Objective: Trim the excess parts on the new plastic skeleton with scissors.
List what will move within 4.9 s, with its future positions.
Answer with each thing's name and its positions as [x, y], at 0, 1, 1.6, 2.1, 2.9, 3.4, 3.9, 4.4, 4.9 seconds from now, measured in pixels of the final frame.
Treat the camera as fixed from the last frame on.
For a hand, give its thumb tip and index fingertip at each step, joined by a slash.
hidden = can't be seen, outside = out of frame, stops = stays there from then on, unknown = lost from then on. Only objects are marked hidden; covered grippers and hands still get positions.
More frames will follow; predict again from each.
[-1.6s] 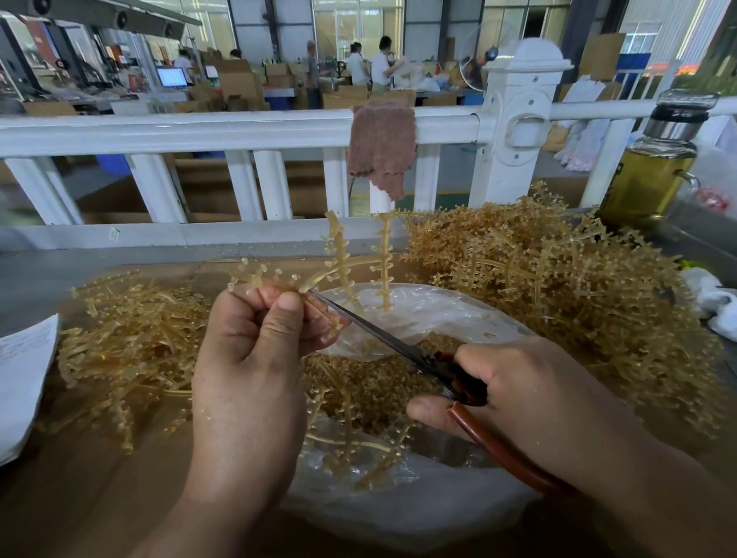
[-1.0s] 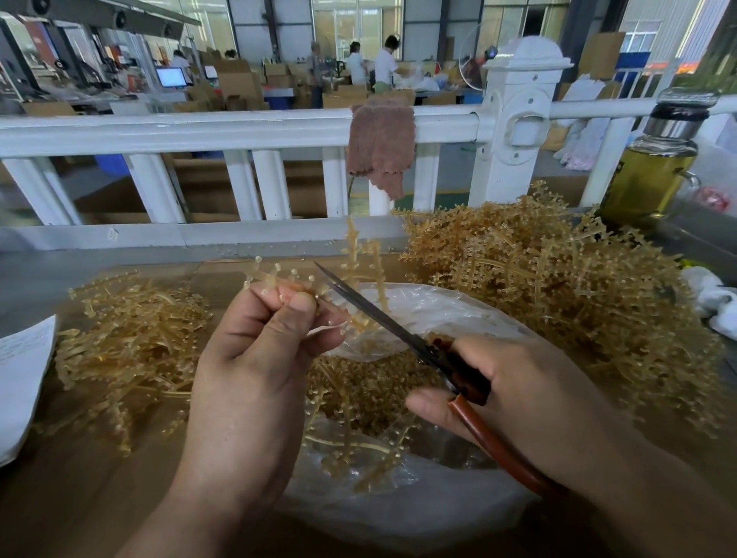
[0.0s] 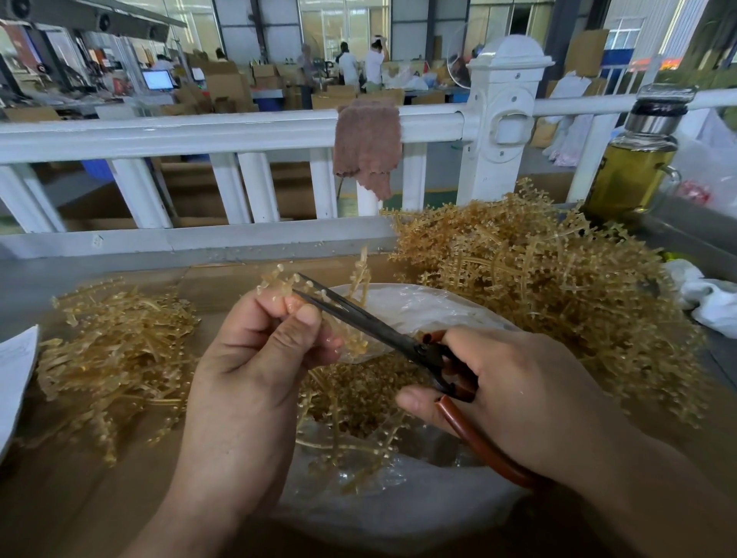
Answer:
black scissors with red-brown handles: [431, 357] [429, 356] [426, 359] [418, 368] stops
amber branched plastic skeleton: [337, 305] [331, 307] [321, 315] [324, 325] [324, 326] [333, 329] stops
left hand: [313, 311]/[308, 324] [295, 309]/[296, 325] [282, 294]/[302, 312] [279, 303]/[289, 319] [276, 300]/[286, 319] [291, 303]/[304, 319] [293, 305]/[303, 322] [289, 305]/[302, 318] [276, 300]/[299, 313]
right hand: [398, 401]/[466, 391] [404, 404]/[478, 395] [395, 405]/[472, 397] [394, 420]/[461, 400] [391, 424]/[458, 402] [383, 423]/[453, 405] [381, 418]/[453, 404] [378, 421]/[451, 407] [390, 418]/[459, 400]

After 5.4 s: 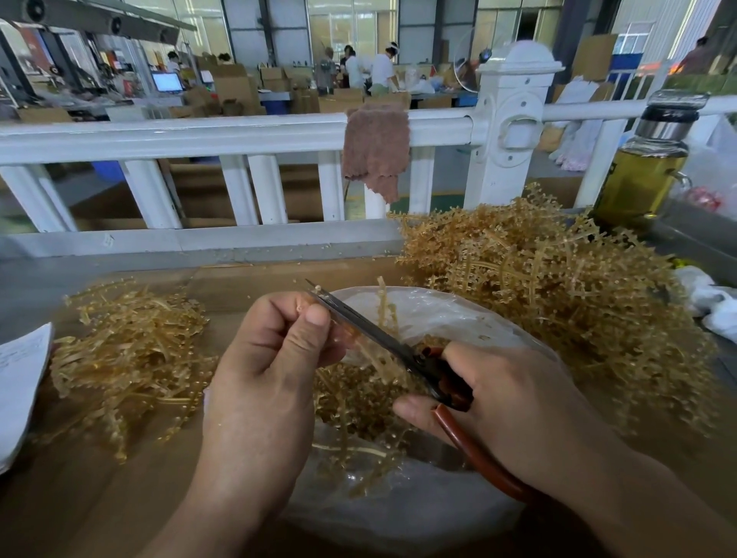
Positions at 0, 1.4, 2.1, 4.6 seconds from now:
black scissors with red-brown handles: [428, 370] [429, 369] [428, 369] [465, 311]
amber branched plastic skeleton: [364, 339] [364, 345] [360, 347] [416, 488]
left hand: [317, 312]/[332, 324] [321, 307]/[332, 319] [309, 307]/[326, 320] [438, 378]/[409, 361]
right hand: [406, 419]/[462, 401] [404, 418]/[471, 404] [392, 413]/[466, 406] [412, 362]/[407, 361]

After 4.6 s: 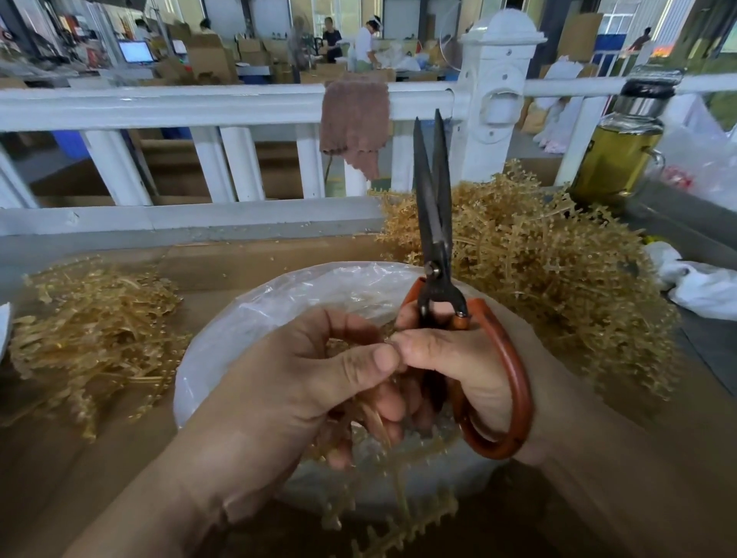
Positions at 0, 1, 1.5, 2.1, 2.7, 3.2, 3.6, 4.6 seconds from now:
black scissors with red-brown handles: [438, 282] [492, 253] [495, 253] [507, 246] [479, 261] [474, 265] [479, 265] [415, 313]
amber branched plastic skeleton: [386, 454] [357, 370] [361, 370] [355, 323] [352, 360] [352, 371] [346, 366] [309, 340]
left hand: [407, 346]/[382, 333] [365, 354]/[378, 325] [344, 389]/[376, 335] [350, 302]/[334, 305] [374, 342]/[355, 311] [382, 346]/[376, 330] [354, 325]/[367, 338] [315, 295]/[336, 302]
right hand: [384, 333]/[380, 333] [424, 295]/[432, 310] [417, 315]/[434, 308] [425, 307]/[437, 294] [406, 311]/[417, 306] [400, 326]/[414, 308] [401, 319]/[417, 306] [370, 361]/[397, 346]

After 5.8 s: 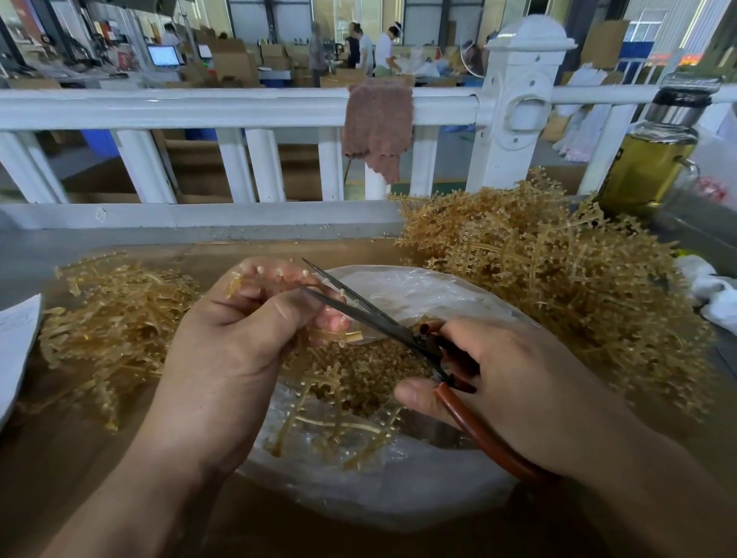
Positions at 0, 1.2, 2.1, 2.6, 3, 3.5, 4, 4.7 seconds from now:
left hand: [309, 292]/[319, 287] [313, 301]/[322, 290] [313, 301]/[328, 302] [313, 299]/[324, 301] [312, 303]/[324, 311] stops
right hand: [395, 398]/[433, 380] [404, 406]/[460, 388] [391, 397]/[466, 391] [392, 395]/[466, 391] [397, 403]/[468, 388] [406, 397]/[473, 384] [408, 395]/[471, 383] [414, 396]/[475, 383]

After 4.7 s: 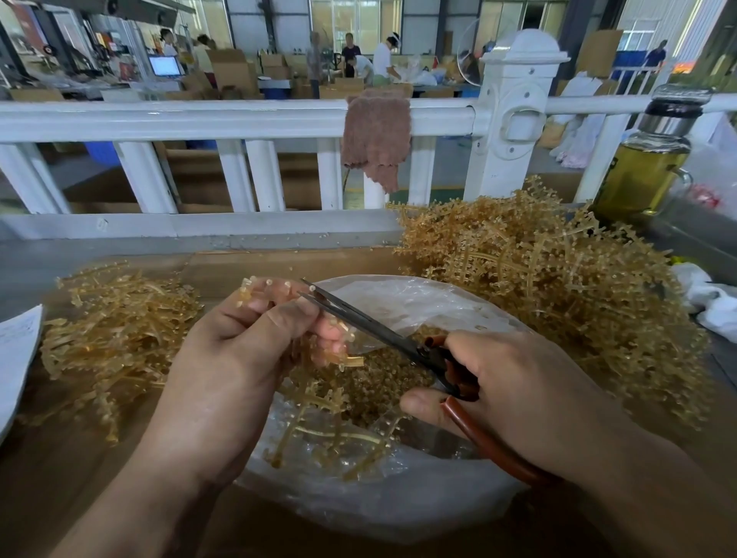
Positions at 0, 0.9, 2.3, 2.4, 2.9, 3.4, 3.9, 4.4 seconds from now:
amber branched plastic skeleton: [311, 358] [322, 372] [321, 373] [323, 375] [324, 376] [330, 380] stops
left hand: [306, 305]/[326, 318] [323, 314]/[335, 338] [327, 320]/[323, 330] [327, 323]/[326, 335] [334, 323]/[331, 337] [337, 322]/[335, 343] stops
right hand: [410, 409]/[471, 393] [408, 412]/[479, 394] [421, 415]/[445, 378] [412, 416]/[453, 384] [420, 409]/[472, 393] [415, 406]/[478, 394] stops

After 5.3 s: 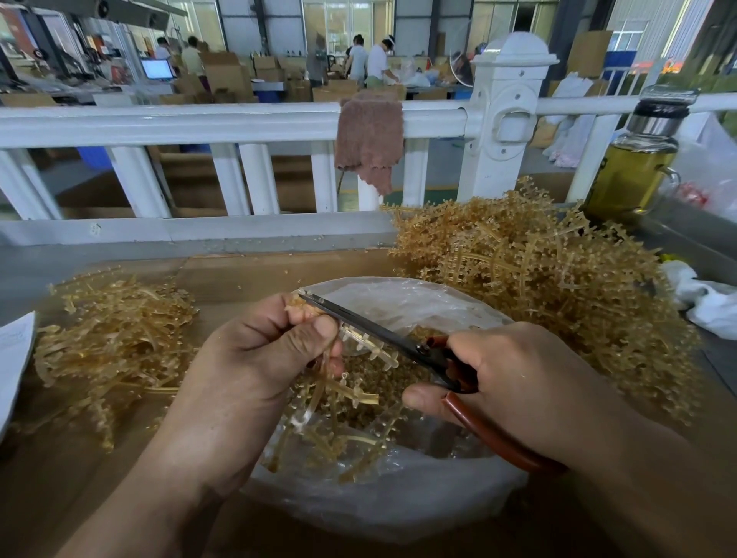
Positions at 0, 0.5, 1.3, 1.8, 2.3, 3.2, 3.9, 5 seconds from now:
black scissors with red-brown handles: [435, 360] [434, 361] [429, 358] [426, 358] [424, 360] [421, 362] [420, 363] [458, 316]
amber branched plastic skeleton: [327, 381] [325, 377] [341, 384] [345, 387] [343, 388] [339, 389] [336, 388] [390, 373]
left hand: [328, 323]/[330, 346] [312, 297]/[319, 325] [333, 307]/[329, 339] [326, 310]/[336, 344] [324, 311]/[331, 342] [319, 314]/[325, 340] [316, 313]/[323, 339] [398, 353]/[374, 349]
right hand: [411, 411]/[473, 389] [403, 409]/[470, 395] [405, 402]/[461, 388] [398, 400]/[469, 386] [398, 407]/[466, 389] [389, 406]/[456, 395] [391, 404]/[456, 395] [386, 369]/[417, 364]

